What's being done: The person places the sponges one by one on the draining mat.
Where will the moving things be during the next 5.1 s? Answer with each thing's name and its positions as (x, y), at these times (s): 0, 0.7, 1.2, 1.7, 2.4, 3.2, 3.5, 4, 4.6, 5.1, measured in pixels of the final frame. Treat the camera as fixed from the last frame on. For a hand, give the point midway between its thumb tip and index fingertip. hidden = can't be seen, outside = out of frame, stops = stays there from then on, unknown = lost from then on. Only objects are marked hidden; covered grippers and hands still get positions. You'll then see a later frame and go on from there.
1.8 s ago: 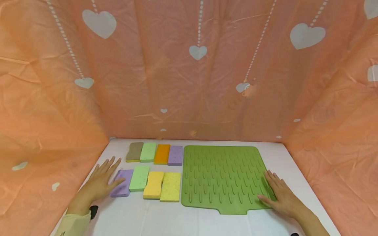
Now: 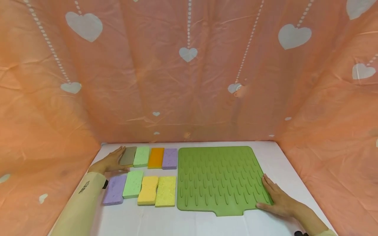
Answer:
gray and yellow sponge: (128, 156) (128, 156) (128, 156) (129, 156) (128, 156) (126, 154) (129, 149) (144, 144) (168, 143) (183, 145)
left hand: (125, 159) (125, 158) (125, 158) (125, 158) (125, 158) (124, 153) (126, 149) (143, 145) (167, 144) (182, 145)

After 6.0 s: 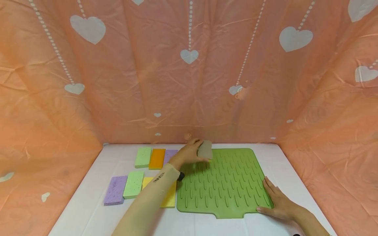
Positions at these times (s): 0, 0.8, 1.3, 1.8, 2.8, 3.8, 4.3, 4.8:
gray and yellow sponge: (205, 150) (221, 155) (228, 156) (231, 158) (231, 159) (239, 159) stops
left hand: (204, 150) (220, 154) (227, 156) (229, 158) (225, 160) (233, 159) (235, 159) (227, 156)

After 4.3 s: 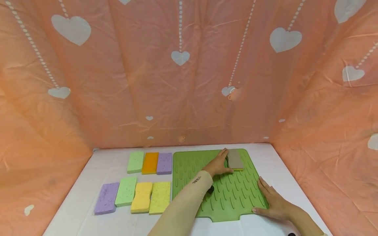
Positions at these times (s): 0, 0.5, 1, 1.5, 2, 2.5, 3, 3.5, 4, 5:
left hand: (229, 160) (221, 157) (210, 154) (192, 152) (171, 151) (150, 152) (139, 157) (132, 160) (131, 162) (130, 163)

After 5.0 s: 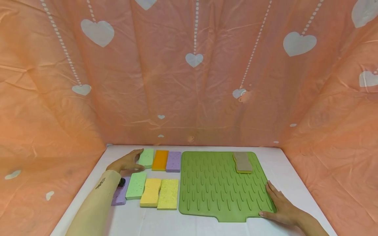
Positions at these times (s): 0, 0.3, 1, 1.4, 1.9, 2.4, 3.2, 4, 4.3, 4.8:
light green sponge: (146, 158) (145, 157) (145, 154) (147, 152) (155, 151) (163, 150) (181, 150) (194, 154) (199, 154) (206, 155)
left hand: (142, 159) (142, 158) (141, 155) (142, 152) (149, 152) (157, 151) (176, 151) (190, 154) (196, 154) (202, 155)

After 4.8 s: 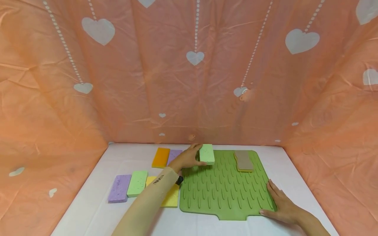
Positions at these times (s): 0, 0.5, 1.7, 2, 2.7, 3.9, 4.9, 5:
light green sponge: (207, 154) (215, 156) (223, 160) stops
left hand: (203, 154) (210, 156) (219, 160) (220, 160) (220, 160) (201, 161) (176, 167) (173, 169)

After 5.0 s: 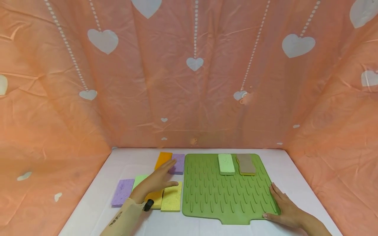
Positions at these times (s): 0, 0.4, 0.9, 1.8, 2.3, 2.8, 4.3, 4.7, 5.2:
purple sponge: (122, 192) (122, 192) (122, 192) (122, 192) (123, 192) (123, 192) (134, 173) (147, 171) (167, 168)
left hand: (175, 172) (162, 177) (146, 181) (122, 188) (120, 193) (120, 194) (130, 174) (143, 172) (164, 170)

